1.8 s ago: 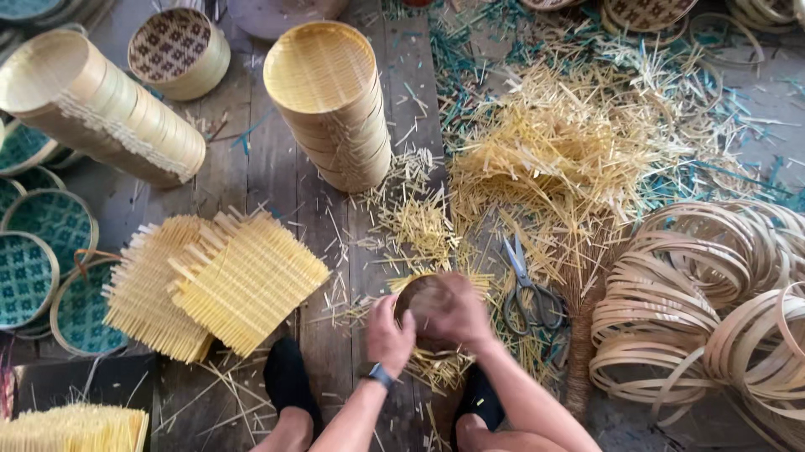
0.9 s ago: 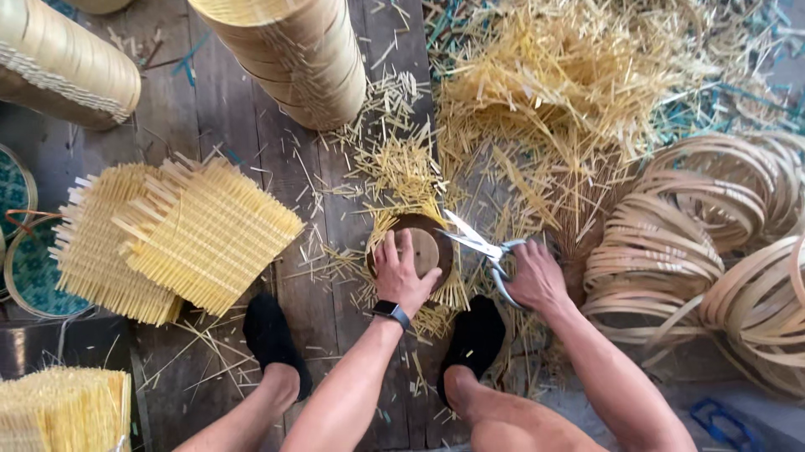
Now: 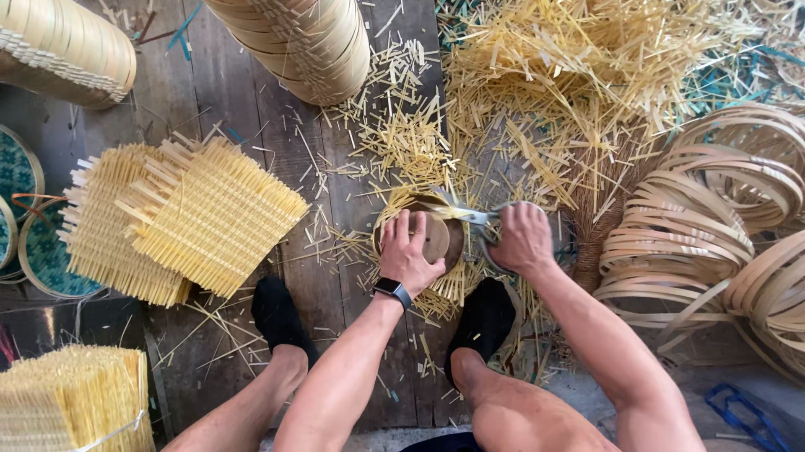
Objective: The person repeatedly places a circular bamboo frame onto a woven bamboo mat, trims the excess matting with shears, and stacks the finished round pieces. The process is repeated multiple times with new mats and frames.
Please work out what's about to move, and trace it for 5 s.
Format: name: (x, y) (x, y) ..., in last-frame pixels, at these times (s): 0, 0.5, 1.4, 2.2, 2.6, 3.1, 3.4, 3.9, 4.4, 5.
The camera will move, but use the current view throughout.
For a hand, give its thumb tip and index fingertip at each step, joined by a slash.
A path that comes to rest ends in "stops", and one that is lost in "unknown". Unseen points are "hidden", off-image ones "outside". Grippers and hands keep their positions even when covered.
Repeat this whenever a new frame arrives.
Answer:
large metal shears: (483, 220) (483, 217) (474, 216) (475, 217) (477, 224) (488, 226) (473, 227) (477, 228) (543, 202) (538, 208)
round wooden mold with knob: (424, 236) (421, 239) (417, 244) (417, 244) (417, 250) (416, 253) (413, 260) (410, 259) (419, 256) (419, 256)
round woven bamboo tray: (424, 239) (421, 241) (417, 245) (417, 246) (417, 250) (417, 253) (413, 259) (410, 258) (415, 254) (419, 257)
left hand: (438, 258)/(417, 211) (436, 265)/(415, 212) (437, 267)/(413, 217) (429, 273)/(408, 216) (421, 284)/(425, 220) (424, 281)/(419, 225) (404, 292)/(430, 239) (407, 293)/(435, 245) (404, 215)/(399, 208) (386, 213)/(389, 215)
right hand: (493, 234)/(516, 215) (502, 229)/(513, 216) (497, 230)/(511, 212) (492, 230)/(513, 216) (493, 231)/(514, 219) (493, 235)/(514, 219) (481, 236)/(508, 225) (495, 235)/(506, 222) (528, 232)/(554, 206) (455, 253)/(461, 249)

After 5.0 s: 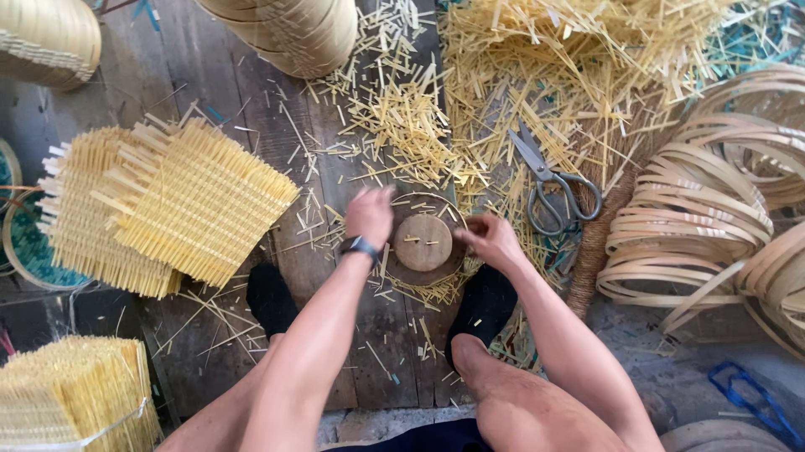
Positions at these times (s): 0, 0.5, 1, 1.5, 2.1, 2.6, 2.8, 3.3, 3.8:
round wooden mold with knob: (423, 240) (423, 240) (426, 224) (441, 244) (505, 238) (505, 245) (504, 244) (503, 241) (567, 272)
round woven bamboo tray: (423, 237) (427, 236) (428, 227) (427, 222) (383, 223) outside outside outside outside
tall stack of round bamboo trays: (289, 31) (289, 31) (289, 31) (289, 31) (289, 31) (289, 31) (289, 31) (289, 31) outside
left hand: (388, 191)/(391, 193) (383, 225)/(378, 218) (398, 245)/(404, 253) (408, 238)/(406, 213) (418, 251)/(400, 222) (319, 101)/(339, 70) outside outside (353, 86)/(370, 55)
right hand: (460, 233)/(467, 228) (466, 237)/(466, 237) (453, 246)/(451, 253) (433, 249)/(461, 214) (532, 240)/(514, 225) (532, 251)/(522, 226) (530, 249)/(523, 227) (527, 247)/(521, 227) (580, 241)/(576, 204)

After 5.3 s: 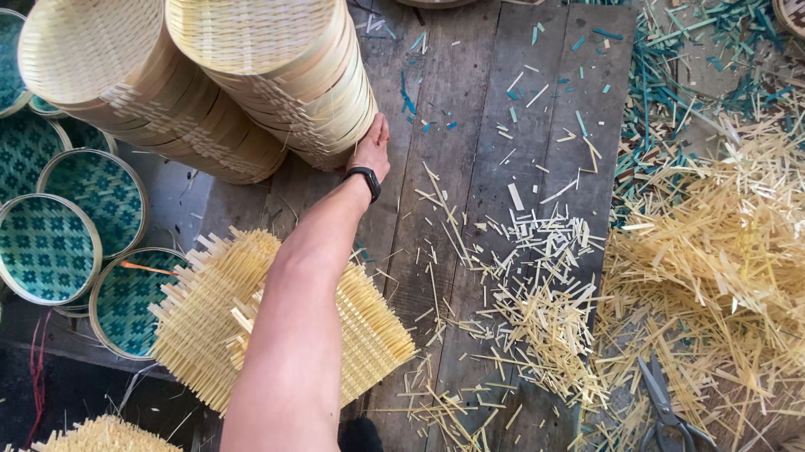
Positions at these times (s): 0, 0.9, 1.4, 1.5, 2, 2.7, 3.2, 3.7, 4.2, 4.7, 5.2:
round wooden mold with knob: hidden (517, 384) (480, 416) hidden hidden hidden hidden hidden hidden hidden hidden
tall stack of round bamboo trays: (289, 73) outside stops
woven bamboo mat: (345, 333) (307, 309) (493, 446) (495, 451) (494, 430) outside stops
left hand: (360, 164)/(372, 146) (332, 355)/(324, 319) (437, 443)/(451, 424) outside/(471, 449) (431, 383)/(426, 369) (403, 367)/(365, 338) outside outside outside (540, 436)/outside (489, 390)/(483, 424)
right hand: (658, 402)/(656, 374) (554, 415)/(542, 398) (551, 416)/(528, 411) (547, 418)/(527, 406) (529, 416)/(533, 402) outside outside outside outside outside outside

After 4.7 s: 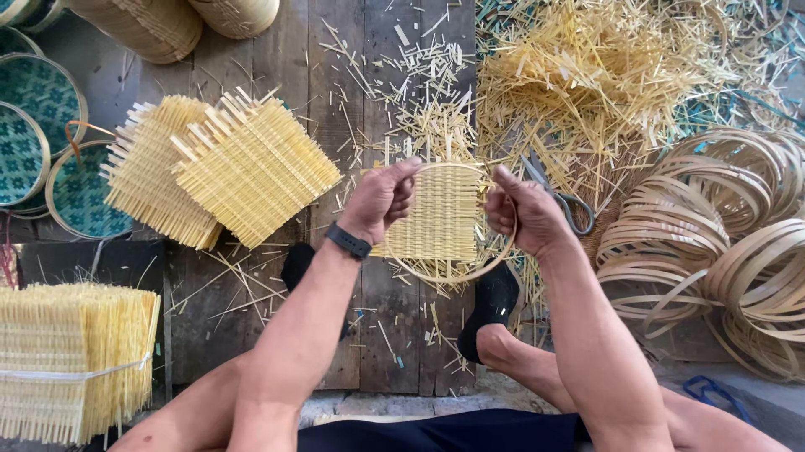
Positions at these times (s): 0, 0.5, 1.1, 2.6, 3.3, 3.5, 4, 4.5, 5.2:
woven bamboo mat: (428, 212) (428, 212) (428, 212) (422, 197) (445, 199) (440, 190) (440, 193) (424, 206) (452, 192)
thin bamboo hoop: (450, 222) (436, 200) (410, 213) (410, 208) (424, 215) (422, 213) (427, 219) (420, 230) (437, 198)
left hand: (415, 162)/(404, 185) (376, 147)/(377, 176) (365, 200)/(361, 200) (367, 205)/(359, 203) (407, 175)/(408, 170) (409, 180)/(410, 174) (414, 181)/(415, 183) (413, 183)/(412, 185) (435, 202)/(417, 197)
right hand: (496, 170)/(493, 204) (498, 170)/(495, 205) (454, 206)/(459, 198) (453, 200)/(459, 193) (406, 257)/(396, 217) (409, 258)/(398, 220) (402, 268)/(398, 223) (431, 183)/(431, 185) (622, 191)/(627, 197)

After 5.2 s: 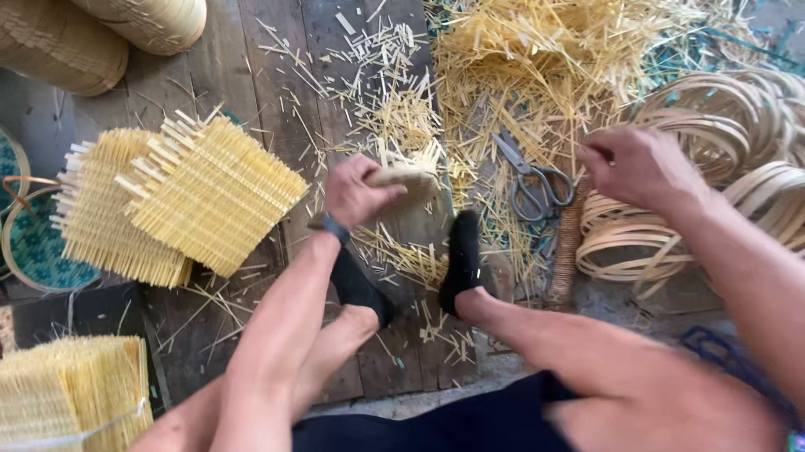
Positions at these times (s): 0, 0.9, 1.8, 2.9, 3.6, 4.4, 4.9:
large metal shears: (531, 178) (531, 178) (519, 192) (476, 204) (471, 201) (454, 198) (460, 203)
round wooden mold with knob: hidden (378, 203) (410, 221) (410, 230) (407, 227) stops
woven bamboo mat: (402, 185) (380, 202) (412, 226) (411, 232) (402, 228) stops
thin bamboo hoop: (400, 187) (376, 206) (409, 224) (411, 229) (406, 226) stops
left hand: (399, 192)/(380, 189) (325, 240)/(305, 229) (428, 250)/(400, 201) (408, 259)/(426, 212) (430, 245)/(405, 207) (427, 245)/(394, 198) (419, 258)/(413, 207)
right hand: (580, 158)/(587, 163) (361, 245)/(340, 201) (524, 227)/(535, 216) (486, 216)/(500, 197) (482, 208)/(496, 195) (476, 205)/(483, 188) (481, 208)/(486, 192)

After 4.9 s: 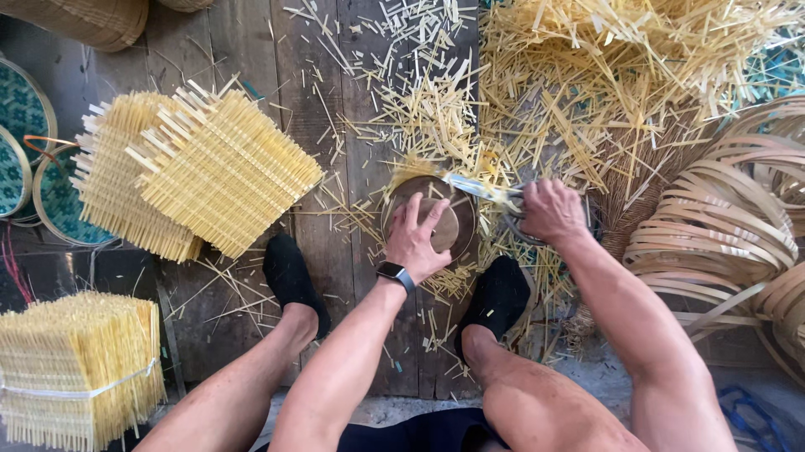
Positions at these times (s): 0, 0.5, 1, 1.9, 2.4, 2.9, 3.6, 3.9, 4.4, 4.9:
large metal shears: (501, 198) (507, 200) (509, 194) (565, 189) stops
round wooden mold with knob: (431, 221) (430, 225) (431, 226) (445, 241) (445, 241) (445, 241) (443, 231) (454, 240) (494, 239) (539, 245)
woven bamboo mat: (430, 218) (430, 224) (432, 226) (444, 233) (449, 236) (446, 241) (444, 232) (441, 228) (427, 218) (407, 205)
thin bamboo hoop: (430, 220) (430, 224) (432, 226) (444, 233) (449, 236) (446, 241) (444, 232) (441, 228) (427, 218) (407, 205)
left hand: (446, 253)/(447, 200) (457, 256)/(436, 198) (444, 264)/(450, 208) (436, 202)/(430, 184) (438, 202)/(432, 187) (402, 242)/(396, 236) (415, 258)/(419, 261) (416, 243)/(415, 223) (390, 199)/(399, 199) (452, 226)/(446, 211)
right hand: (523, 207)/(533, 189) (516, 210)/(535, 188) (514, 212)/(540, 185) (480, 213)/(485, 204) (482, 212)/(487, 211) (485, 242)/(486, 245) (474, 256)/(472, 259) (443, 259)/(481, 200) (534, 232)/(509, 223) (579, 245)/(544, 228)

